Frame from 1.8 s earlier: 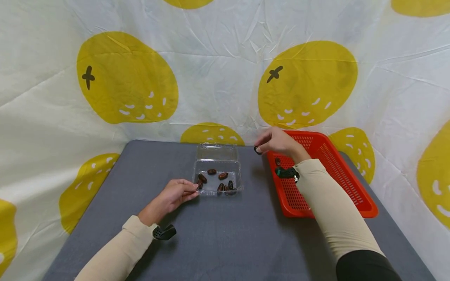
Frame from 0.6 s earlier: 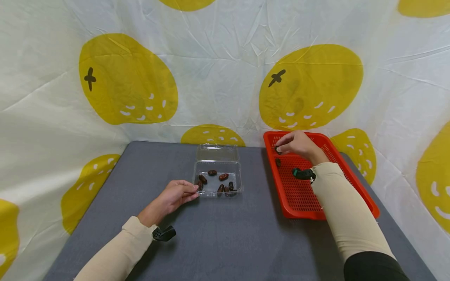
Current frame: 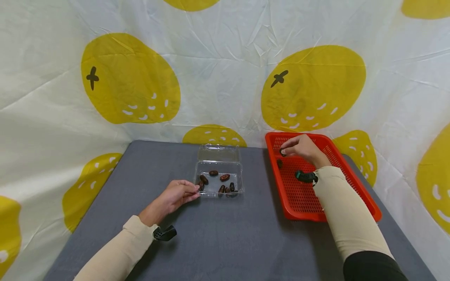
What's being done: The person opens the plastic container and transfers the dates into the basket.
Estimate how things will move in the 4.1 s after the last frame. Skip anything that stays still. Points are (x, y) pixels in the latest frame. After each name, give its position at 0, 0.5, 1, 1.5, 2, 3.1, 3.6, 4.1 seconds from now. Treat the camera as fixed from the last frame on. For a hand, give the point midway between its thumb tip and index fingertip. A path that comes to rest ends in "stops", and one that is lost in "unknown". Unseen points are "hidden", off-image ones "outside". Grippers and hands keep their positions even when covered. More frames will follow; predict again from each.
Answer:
dark brown date: (283, 153) (285, 154) (286, 155) (287, 156) (288, 157) (290, 164) stops
right hand: (287, 150) (288, 152) (290, 152) (291, 154) (293, 156) (297, 160) (295, 152) (276, 145)

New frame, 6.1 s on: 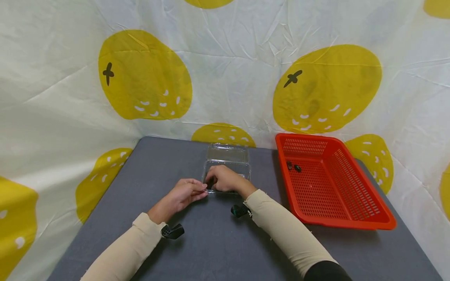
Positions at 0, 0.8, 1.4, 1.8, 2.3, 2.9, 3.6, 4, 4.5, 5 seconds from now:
dark brown date: (210, 184) (210, 183) (215, 178) (221, 171) (230, 162) (241, 156) (261, 150) (272, 150) (283, 150) (290, 150)
right hand: (213, 187) (213, 186) (219, 181) (226, 174) (234, 166) (244, 157) (264, 150) (275, 148) (287, 148) (294, 149)

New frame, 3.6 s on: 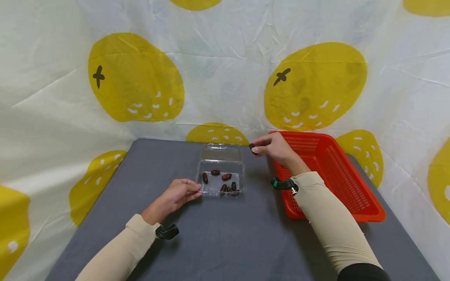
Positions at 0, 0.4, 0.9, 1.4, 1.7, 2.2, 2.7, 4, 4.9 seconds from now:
dark brown date: (253, 148) (264, 148) (275, 147) (282, 148) (287, 149) (292, 150) (295, 153) (299, 157) (299, 161)
right hand: (257, 148) (267, 146) (279, 146) (286, 146) (291, 147) (295, 148) (299, 151) (303, 155) (304, 161)

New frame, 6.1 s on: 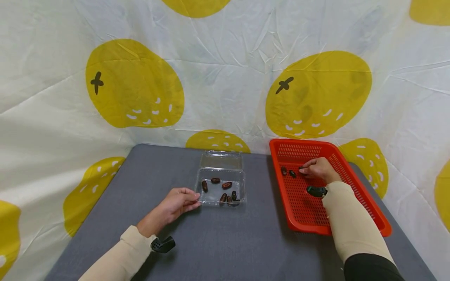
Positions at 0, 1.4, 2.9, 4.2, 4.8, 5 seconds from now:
right hand: (306, 170) (295, 155) (232, 174) (227, 200) (224, 195) (225, 191)

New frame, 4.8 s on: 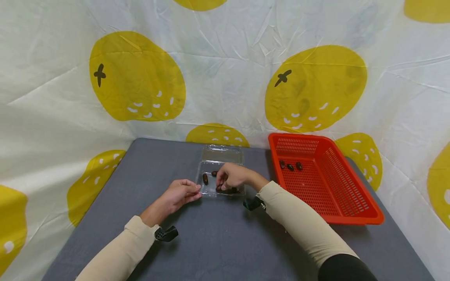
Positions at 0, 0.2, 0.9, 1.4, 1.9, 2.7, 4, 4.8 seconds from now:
dark brown date: (219, 188) (221, 184) (234, 171) (254, 162) (276, 156) (297, 153) (307, 157) (308, 161)
right hand: (225, 188) (226, 185) (239, 172) (259, 163) (282, 158) (302, 154) (314, 158) (314, 162)

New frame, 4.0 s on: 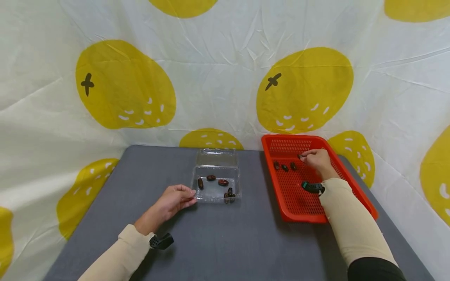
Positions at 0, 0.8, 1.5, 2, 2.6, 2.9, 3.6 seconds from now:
dark brown date: (300, 157) (301, 161) (302, 164) (302, 165) (299, 168) (299, 168) hidden
right hand: (307, 157) (308, 161) (308, 163) (308, 164) (304, 158) (296, 152) (266, 146)

